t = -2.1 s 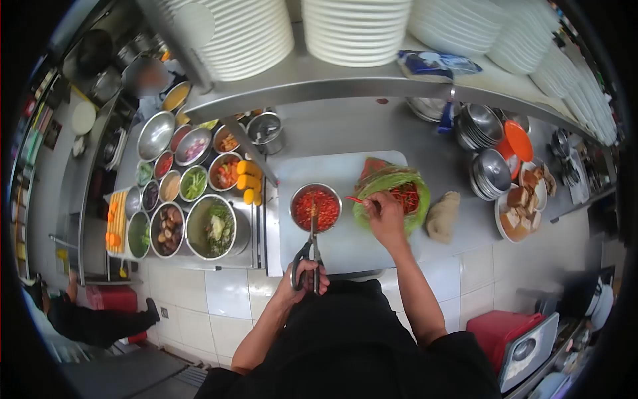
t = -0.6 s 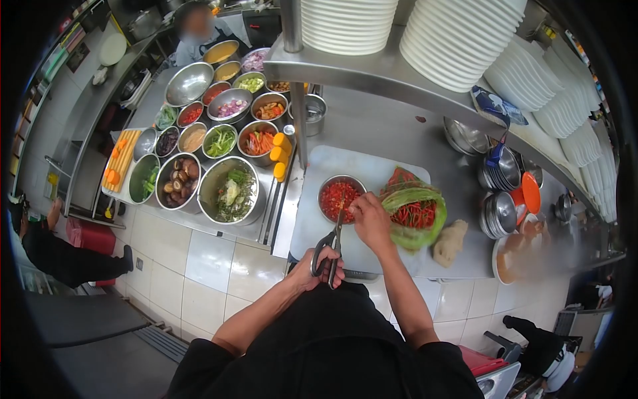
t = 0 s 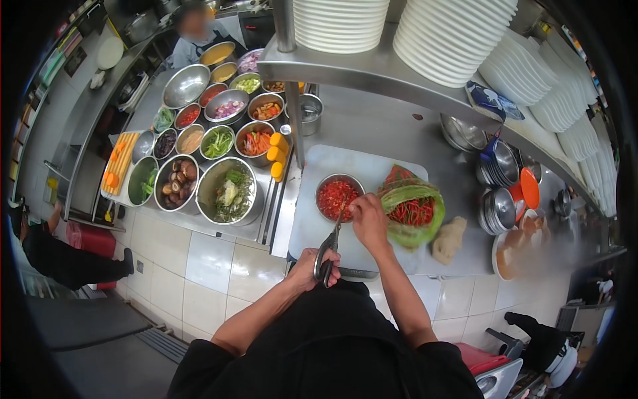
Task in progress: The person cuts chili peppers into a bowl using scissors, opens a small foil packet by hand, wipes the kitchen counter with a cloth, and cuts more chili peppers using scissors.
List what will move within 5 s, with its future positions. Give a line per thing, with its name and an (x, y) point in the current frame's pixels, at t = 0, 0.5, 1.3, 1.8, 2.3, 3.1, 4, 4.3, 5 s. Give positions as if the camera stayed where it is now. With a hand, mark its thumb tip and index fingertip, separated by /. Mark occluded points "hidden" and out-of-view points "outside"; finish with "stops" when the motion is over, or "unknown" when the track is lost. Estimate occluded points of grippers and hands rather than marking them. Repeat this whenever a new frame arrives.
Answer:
black-handled kitchen scissors: (331, 242) (331, 242) (329, 244) (318, 253) (327, 236) (327, 237) (332, 241) stops
small bunch of red chili peppers: hidden hidden hidden hidden hidden (436, 212) (360, 202) (352, 202) (352, 205)
right hand: (353, 205)/(354, 205) (352, 205)/(353, 205) (343, 188)/(345, 190) (299, 173)/(304, 162) (433, 215)/(434, 208) (438, 211)/(440, 208) (370, 202)/(370, 199) (362, 200)/(361, 200) (360, 203)/(361, 202)

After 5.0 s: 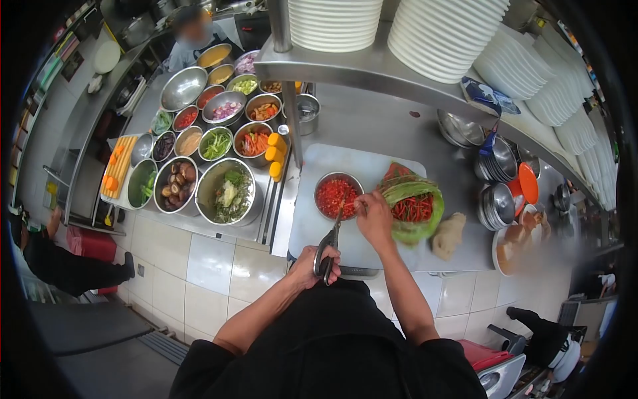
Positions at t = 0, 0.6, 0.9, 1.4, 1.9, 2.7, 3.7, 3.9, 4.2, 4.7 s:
right hand: (359, 201)/(360, 200) (355, 204)/(357, 204) (353, 205)/(354, 205) (351, 206)/(351, 205) (351, 206)/(350, 204) (343, 189)/(345, 191) (433, 211)/(433, 203) (430, 210)/(430, 202) (430, 207)/(431, 204) (423, 208)/(425, 203)

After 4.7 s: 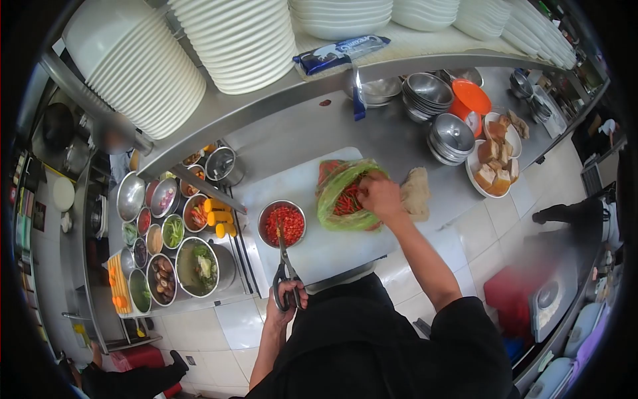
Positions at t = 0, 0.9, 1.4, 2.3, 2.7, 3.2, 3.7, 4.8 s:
small bunch of red chili peppers: hidden (364, 196) (327, 203) (288, 226) stops
right hand: (364, 190)/(364, 184) (368, 196)/(367, 190) (340, 203)/(338, 198) (300, 223)/(298, 222) (297, 224)/(296, 223) stops

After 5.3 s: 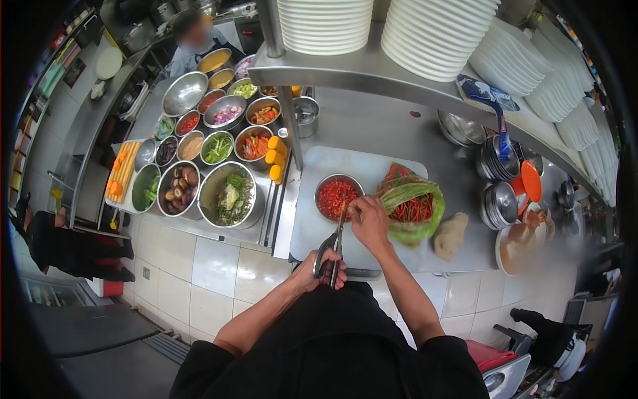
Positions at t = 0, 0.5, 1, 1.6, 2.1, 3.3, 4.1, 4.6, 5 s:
black-handled kitchen scissors: (335, 241) (332, 245) (326, 252) (327, 236) (328, 238) (329, 240) stops
small bunch of red chili peppers: hidden hidden hidden hidden (423, 204) (348, 207) stops
right hand: (354, 208)/(354, 206) (355, 199)/(357, 198) (243, 174)/(246, 160) (430, 210)/(434, 206) (425, 207)/(426, 203) (358, 208)/(358, 205) stops

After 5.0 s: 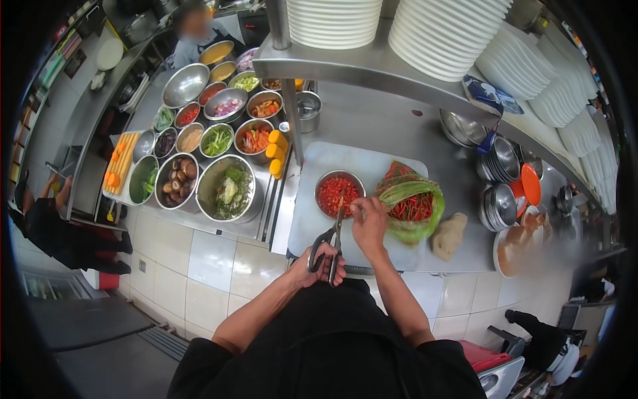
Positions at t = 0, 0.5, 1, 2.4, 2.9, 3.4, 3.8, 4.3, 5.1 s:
black-handled kitchen scissors: (333, 237) (333, 238) (331, 240) (327, 244) (319, 250) (324, 233) (323, 234) (324, 234) (328, 239)
small bunch of red chili peppers: (347, 205) (347, 207) (346, 207) (333, 184) hidden hidden hidden hidden hidden
small bunch of red chili peppers: hidden hidden hidden hidden hidden hidden hidden (432, 212) (355, 202)
left hand: (334, 246)/(341, 260) (333, 247)/(341, 263) (335, 248)/(337, 260) (332, 252)/(333, 262) (323, 254)/(327, 260) (322, 252)/(326, 259) (321, 251)/(327, 259) (323, 250)/(327, 258) (326, 247)/(336, 262)
right hand: (357, 205)/(357, 203) (354, 205)/(355, 203) (350, 206)/(351, 204) (332, 182)/(335, 182) (300, 173)/(307, 159) (437, 216)/(440, 210) (429, 210)/(431, 205) (435, 215)/(435, 210) (364, 205)/(367, 206)

